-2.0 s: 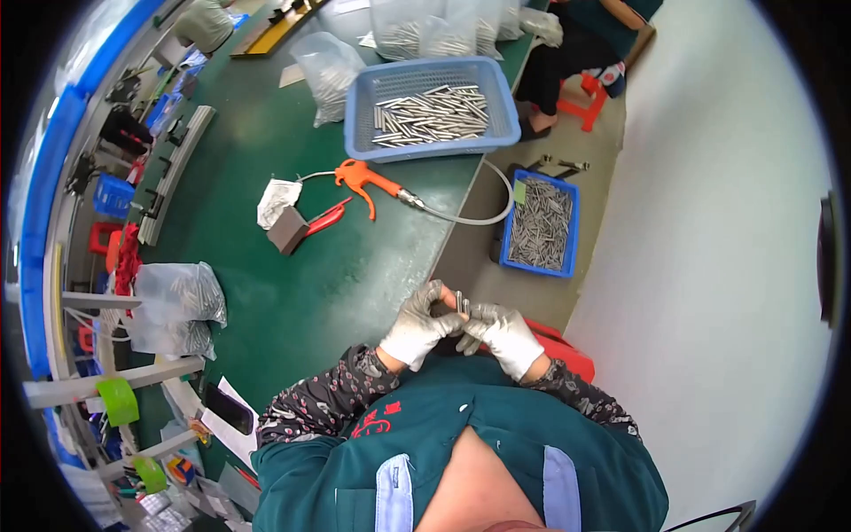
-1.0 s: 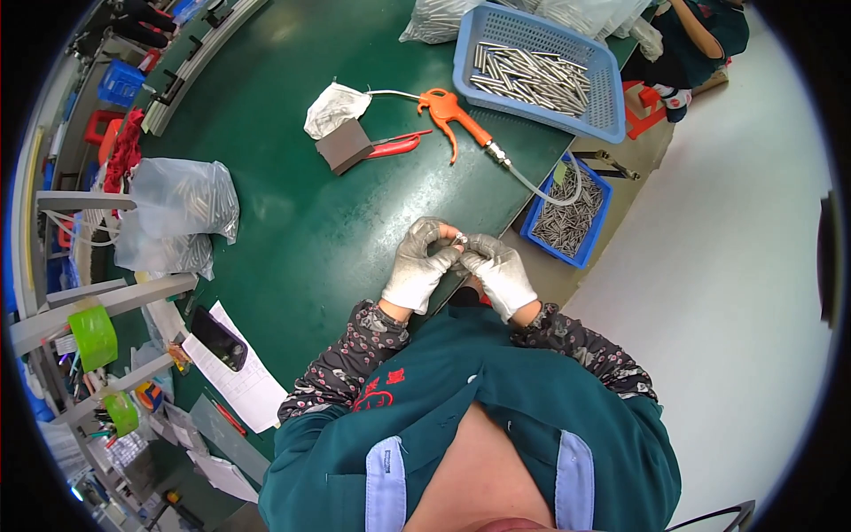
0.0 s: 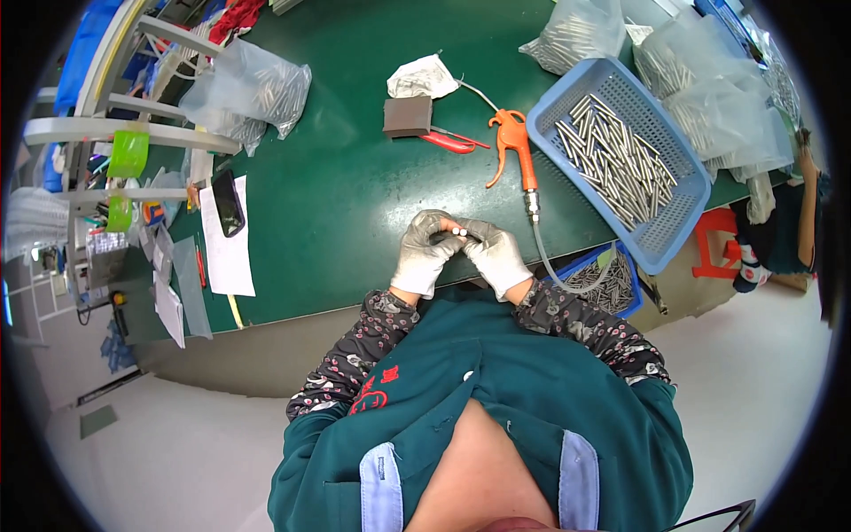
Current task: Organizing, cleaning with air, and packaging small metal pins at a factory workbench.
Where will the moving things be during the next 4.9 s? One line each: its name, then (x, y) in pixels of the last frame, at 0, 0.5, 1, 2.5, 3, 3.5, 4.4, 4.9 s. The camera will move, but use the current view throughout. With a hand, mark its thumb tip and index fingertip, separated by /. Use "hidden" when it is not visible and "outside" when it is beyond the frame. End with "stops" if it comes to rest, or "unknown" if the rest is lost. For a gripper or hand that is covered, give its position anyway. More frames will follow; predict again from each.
left hand: (462, 244)/(457, 231) (464, 248)/(455, 238) (462, 247)/(457, 237) (436, 210)/(437, 207) (416, 203)/(418, 196) (398, 208)/(393, 202) (611, 169)/(610, 165) (576, 187)/(599, 177)
right hand: (461, 240)/(456, 223) (462, 246)/(457, 234) (462, 245)/(461, 235) (649, 197)/(646, 188) (708, 214)/(707, 212) (785, 189)/(788, 190) (615, 323)/(613, 318) (547, 349)/(544, 348)

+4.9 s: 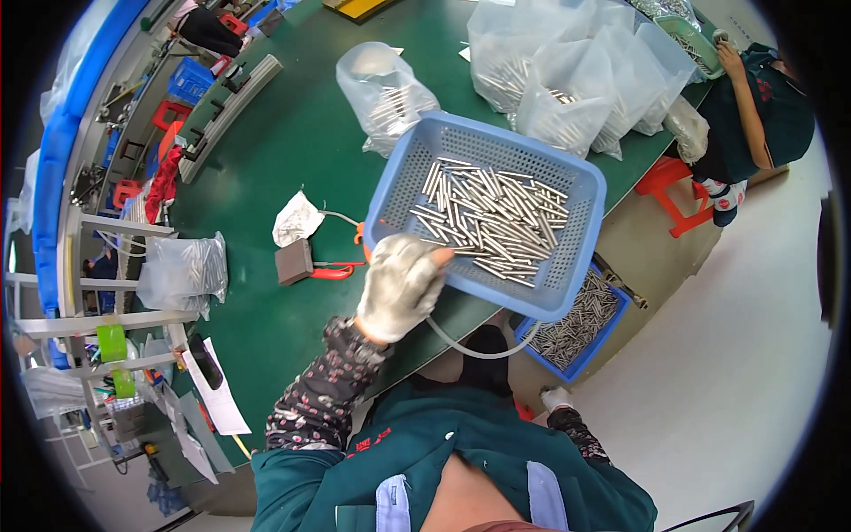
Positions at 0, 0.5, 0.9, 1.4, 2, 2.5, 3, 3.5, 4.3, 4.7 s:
clear plastic bag: hidden hidden hidden hidden hidden hidden hidden (32, 214) (225, 365) (305, 337)
red plastic stool: (527, 412) (525, 402) (504, 386) hidden hidden hidden hidden hidden hidden hidden
left hand: (437, 272)/(447, 256) (341, 382)/(341, 373) (342, 389)/(344, 377) (350, 382)/(348, 374) (298, 373)/(294, 368) (309, 371)/(303, 365) (338, 357)/(332, 347) (292, 412)/(276, 396) (246, 361)/(245, 346) (310, 360)/(295, 359)
right hand: (542, 390)/(540, 390) (503, 416)/(496, 415) (482, 411)/(479, 417) (503, 368)/(512, 370) (141, 299)/(134, 289) (33, 223)/(31, 215) (54, 210)/(55, 181) (45, 202)/(43, 189) (224, 386)/(214, 376) (46, 215)/(42, 188)

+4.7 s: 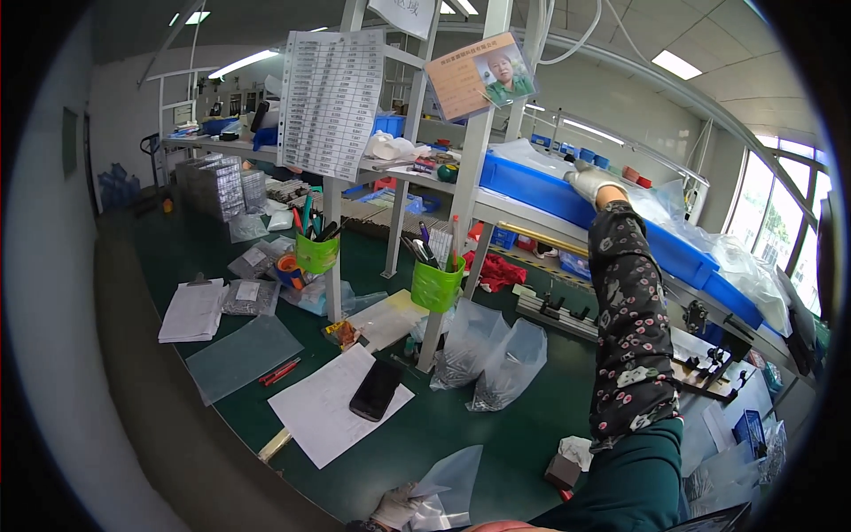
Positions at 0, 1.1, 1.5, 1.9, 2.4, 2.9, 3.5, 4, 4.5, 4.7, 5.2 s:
clear plastic bag: (445, 488) (453, 487) (445, 473) (438, 467) (426, 466) (419, 502) (419, 489) (436, 481) (446, 484) (453, 485) (464, 489)
clear plastic bag: hidden (538, 285) (484, 496) (485, 494) (488, 506) (482, 516) (508, 522) outside outside outside outside
left hand: (419, 498)/(410, 482) (432, 500)/(435, 493) (429, 495)/(418, 477) (427, 487)/(415, 467) (414, 464)/(392, 431) (410, 510)/(415, 495) outside/(411, 528) (454, 513)/(446, 509) (474, 515)/(472, 508) (485, 518)/(480, 516) (479, 530)/(476, 527)
right hand: (568, 180)/(576, 165) (558, 360)/(556, 352) outside/(498, 526) outside/(495, 530) outside/(499, 531) (513, 503)/(534, 493) (554, 524)/(558, 514) outside outside outside (505, 521)/(518, 529)

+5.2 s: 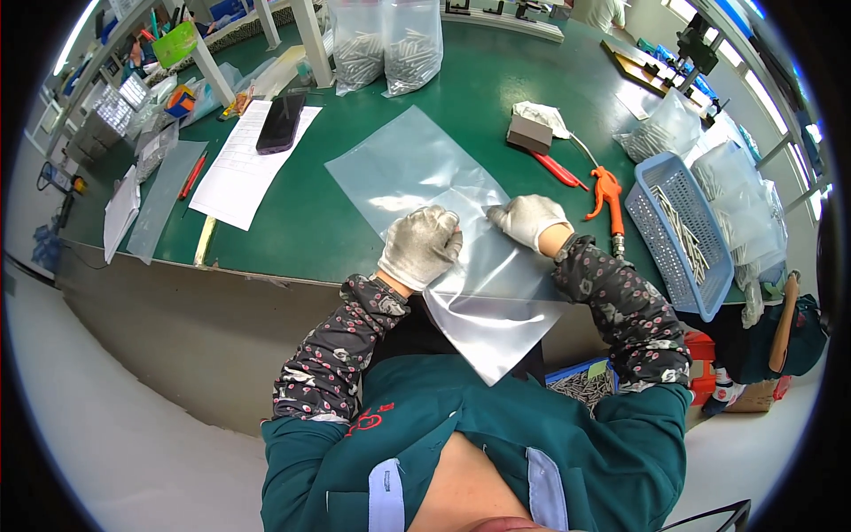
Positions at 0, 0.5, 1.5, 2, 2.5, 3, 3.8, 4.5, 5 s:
clear plastic bag: (408, 177) (401, 182) (384, 190) (386, 193) (374, 181) (397, 184) (385, 178) (389, 177) (394, 180)
clear plastic bag: (495, 282) (492, 275) (449, 252) (408, 217) (389, 200) hidden hidden hidden hidden
left hand: (456, 232)/(450, 229) (462, 236)/(456, 229) (451, 250)/(450, 241) (427, 250)/(430, 229) (406, 238)/(407, 225) (415, 251)/(417, 227) (376, 219)/(387, 204) (393, 235)/(385, 230) (402, 209)/(397, 205)
right hand: (486, 217)/(510, 230) (476, 244)/(474, 212) (427, 287)/(415, 242) (399, 250)/(380, 217) (382, 246)/(369, 205) (449, 306)/(445, 278) (416, 266)/(414, 247) (425, 233)/(425, 224) (439, 259)/(434, 245)

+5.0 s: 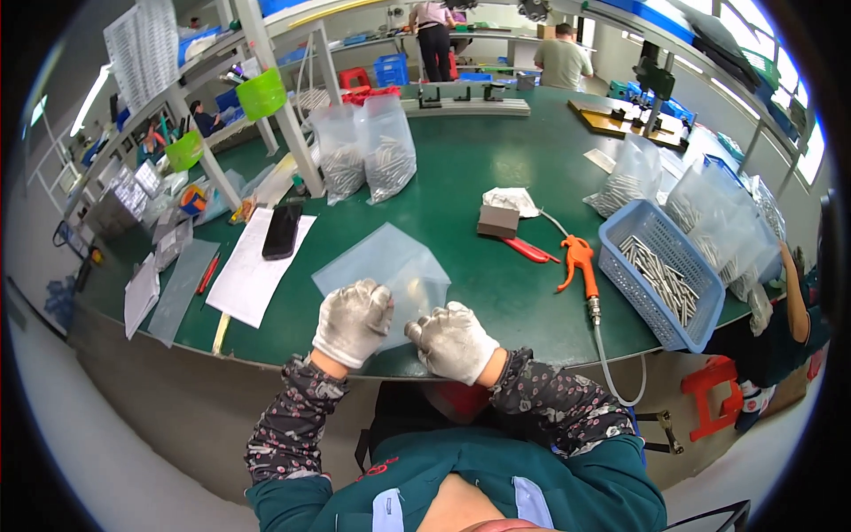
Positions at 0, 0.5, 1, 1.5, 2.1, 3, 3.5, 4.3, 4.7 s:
clear plastic bag: (383, 278) (389, 266) (408, 283) (372, 233) (386, 250) stops
left hand: (386, 305)/(381, 302) (433, 340)/(432, 331) (437, 343)/(439, 333) (344, 237)/(344, 228) (359, 295)/(355, 271) (308, 273)/(301, 265) (319, 268)/(314, 258) (318, 270)/(313, 261) (313, 276)/(308, 266)
right hand: (425, 346)/(420, 334) (414, 295)/(405, 269) (374, 286)/(388, 254) (371, 291)/(360, 268) (575, 464)/(576, 468) (545, 469)/(546, 468) (594, 420)/(589, 407) (481, 299)/(491, 266) (520, 297)/(519, 270)

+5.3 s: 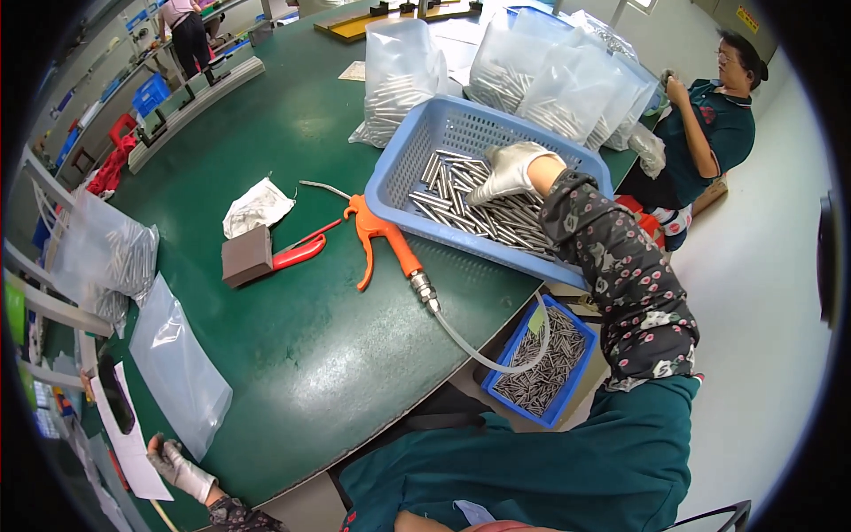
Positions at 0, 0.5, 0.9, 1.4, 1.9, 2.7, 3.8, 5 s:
handful of metal pins: (499, 199) (484, 200) (487, 193) (489, 181) (484, 186) (468, 190) (453, 176) (478, 110)
left hand: (161, 445)/(154, 438) (161, 454)/(156, 446) (162, 453)/(156, 444) (167, 448)/(161, 440) (165, 448)/(159, 440) (168, 447)/(164, 440) (172, 447)/(168, 440) (172, 437)/(171, 433)
right hand: (475, 205)/(495, 166) (480, 203)/(493, 185) (487, 193)/(490, 179) (485, 178)/(486, 175) (488, 193)/(488, 183) (447, 196)/(459, 189) (437, 201)/(443, 165) (467, 146)/(454, 116)

